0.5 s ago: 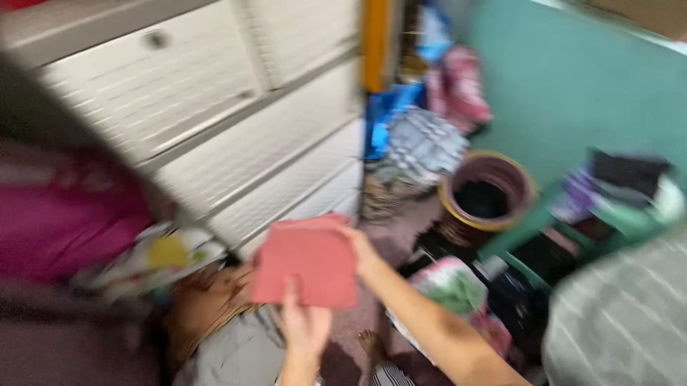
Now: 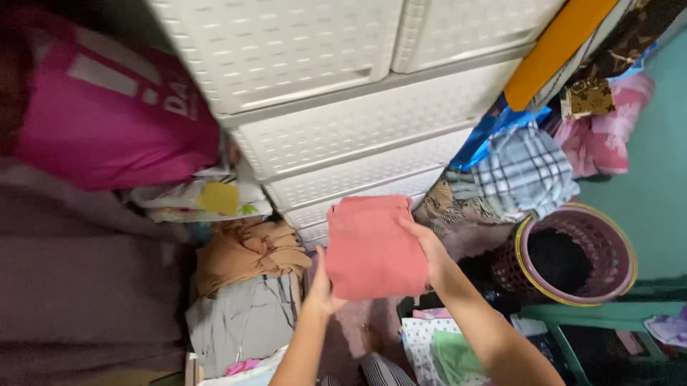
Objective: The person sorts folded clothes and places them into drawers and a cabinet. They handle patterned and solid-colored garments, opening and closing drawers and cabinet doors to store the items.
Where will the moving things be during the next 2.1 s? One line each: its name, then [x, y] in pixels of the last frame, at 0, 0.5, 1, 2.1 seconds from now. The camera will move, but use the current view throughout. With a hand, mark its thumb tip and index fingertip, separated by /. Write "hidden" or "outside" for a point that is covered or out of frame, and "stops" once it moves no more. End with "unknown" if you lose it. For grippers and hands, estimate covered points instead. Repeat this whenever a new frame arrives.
folded coral pink shirt: [375, 248] [342, 226] [318, 244] [445, 273]
wide white plastic drawer: [370, 118] [370, 118] [362, 120] [415, 210]
left hand: [318, 242]/[357, 247] [320, 236]/[316, 232] [295, 253]/[303, 244] [407, 270]/[417, 262]
right hand: [396, 221]/[385, 222] [367, 163]/[364, 159] [362, 140]/[365, 143] [551, 229]/[496, 220]

